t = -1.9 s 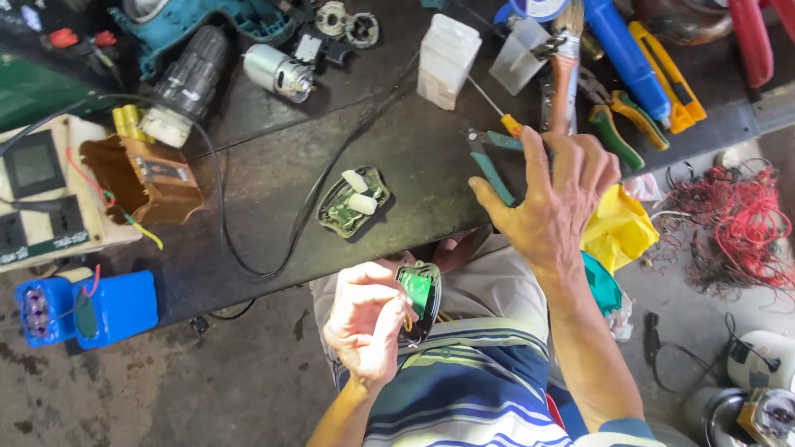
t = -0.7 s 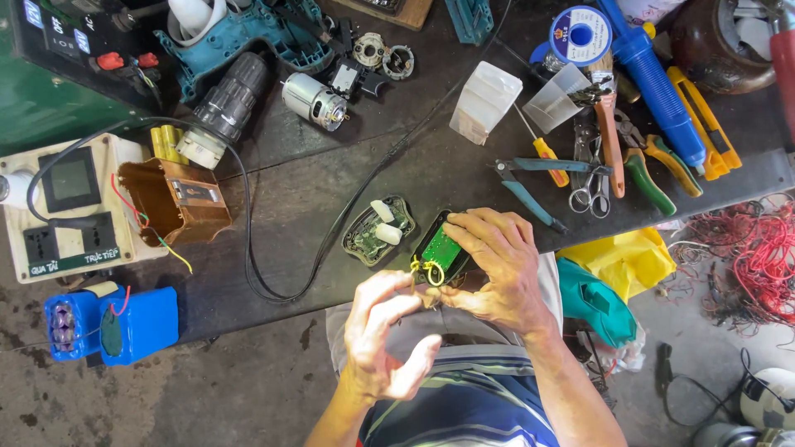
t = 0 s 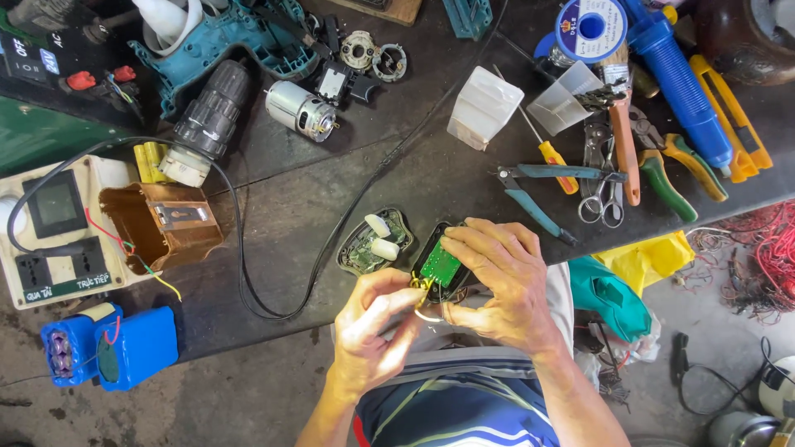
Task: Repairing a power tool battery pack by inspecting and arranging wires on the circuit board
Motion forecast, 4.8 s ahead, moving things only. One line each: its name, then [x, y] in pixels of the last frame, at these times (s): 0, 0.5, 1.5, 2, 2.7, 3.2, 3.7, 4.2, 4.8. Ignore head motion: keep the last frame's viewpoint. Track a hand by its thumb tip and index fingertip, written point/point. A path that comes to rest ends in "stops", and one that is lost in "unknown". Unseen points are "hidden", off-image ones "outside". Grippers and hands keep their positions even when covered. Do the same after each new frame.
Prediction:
black casing half with green circuit board and yellow wires: [442, 263] [441, 262] [457, 266] [458, 263] [458, 260] [466, 260] stops
left hand: [417, 306]/[418, 292] [418, 303]/[427, 273] [451, 306]/[443, 283] [453, 307]/[445, 284] [451, 304]/[449, 283] [443, 307]/[465, 297] [430, 307]/[457, 300] [441, 309]/[459, 301] [438, 307]/[461, 300]
right hand: [425, 299]/[445, 240] [429, 306]/[439, 239] [459, 306]/[464, 306] [468, 311]/[481, 311] [480, 305]/[478, 297] [480, 305]/[485, 294] [491, 319]/[490, 305] [485, 308]/[495, 297] [492, 297]/[493, 292]

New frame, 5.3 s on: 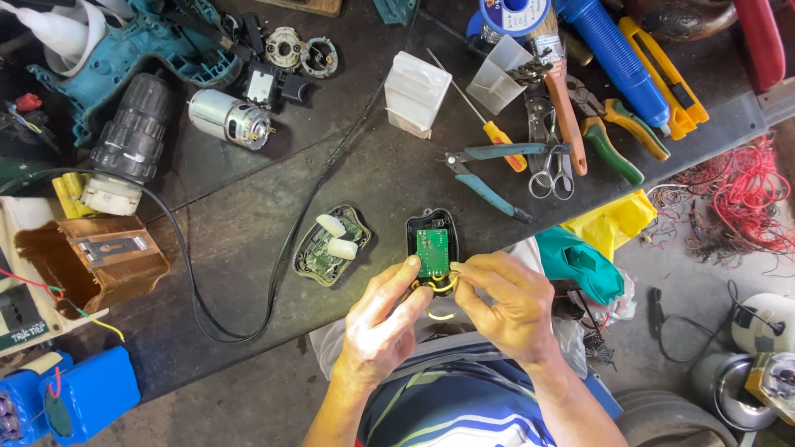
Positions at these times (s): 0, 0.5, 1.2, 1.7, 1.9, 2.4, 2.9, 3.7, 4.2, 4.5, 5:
black casing half with green circuit board and yellow wires: [432, 251] [432, 251] [433, 252] [444, 319] [442, 321] [443, 326] [441, 329] [450, 336] [443, 336] [457, 329] [450, 326]
left hand: [411, 304]/[427, 292] [414, 303]/[433, 286] [417, 300]/[436, 284] [451, 367]/[430, 334] [441, 363]/[423, 333] [452, 374]/[426, 338] [449, 363]/[424, 339] [444, 375]/[422, 332] [433, 365]/[431, 355] [444, 361]/[443, 351] [436, 378]/[434, 360]
right hand: [459, 274]/[454, 270] [462, 293]/[453, 275] [454, 292]/[457, 282] [462, 345]/[456, 310] [476, 350]/[452, 311] [465, 358]/[454, 316] [466, 360]/[447, 328] [471, 356]/[458, 335] [465, 356]/[455, 326] [478, 349]/[470, 314] [472, 349]/[480, 304]

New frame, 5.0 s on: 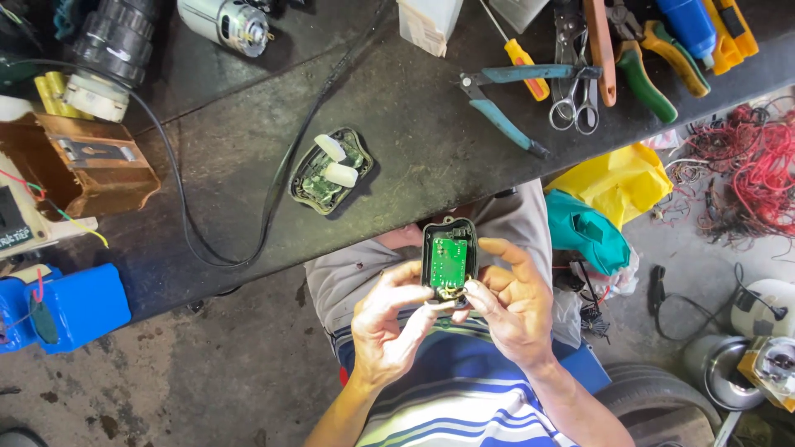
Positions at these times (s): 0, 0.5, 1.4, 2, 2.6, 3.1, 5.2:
black casing half with green circuit board and yellow wires: [448, 262] [444, 268] [443, 262] [421, 271] [423, 290] [352, 342] [365, 320]
left hand: [430, 310]/[429, 291] [431, 315]/[426, 315] [432, 311]/[425, 298] [402, 306]/[402, 300] [408, 336]/[412, 326] [347, 335]/[352, 338] [339, 333]/[343, 305]
right hand: [470, 289]/[482, 245] [465, 295]/[482, 264] [461, 295]/[461, 274] [449, 299]/[456, 290] [428, 323]/[453, 331] [305, 340]/[298, 339] outside

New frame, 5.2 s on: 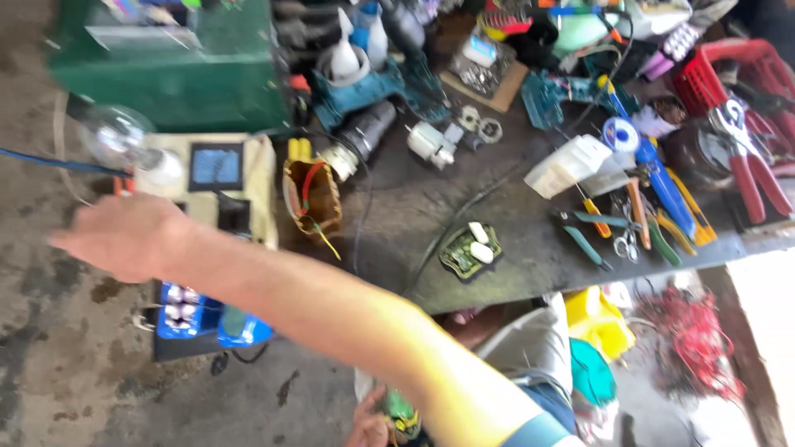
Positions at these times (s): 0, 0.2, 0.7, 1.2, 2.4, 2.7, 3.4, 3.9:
black casing half with green circuit board and yellow wires: [402, 413] [421, 397] [488, 377] [529, 368] [504, 366] [492, 356] [564, 263] [563, 262]
left hand: [378, 422]/[381, 393] [395, 413]/[408, 417] [475, 391]/[486, 406] [513, 383]/[520, 400] [496, 387]/[500, 409] [510, 400]/[509, 398] [564, 287]/[559, 289] [553, 305]/[535, 264]
right hand: [111, 245]/[68, 253] [182, 285]/[157, 277] [495, 385]/[491, 371] [549, 387]/[553, 377] [519, 393]/[520, 382] [519, 391]/[538, 377] [605, 307]/[596, 292] [572, 301]/[585, 287]

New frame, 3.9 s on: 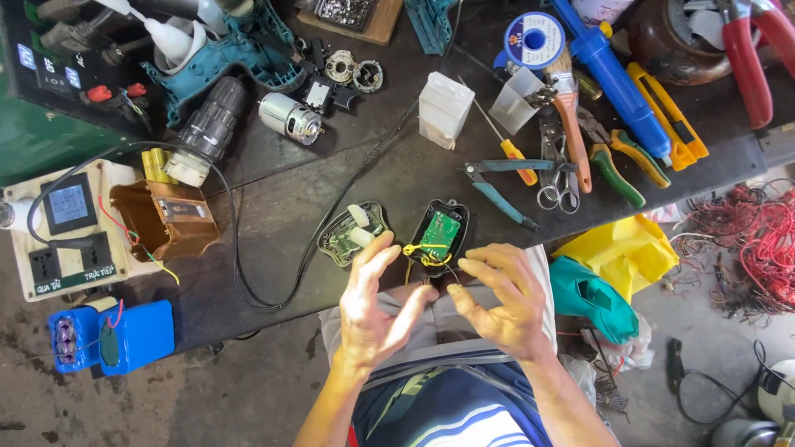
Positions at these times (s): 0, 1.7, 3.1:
left hand: [429, 288]/[395, 246] [444, 311]/[399, 276] [406, 306]/[389, 275]
right hand: [451, 281]/[463, 264] [473, 282]/[475, 271] [487, 293]/[488, 290]

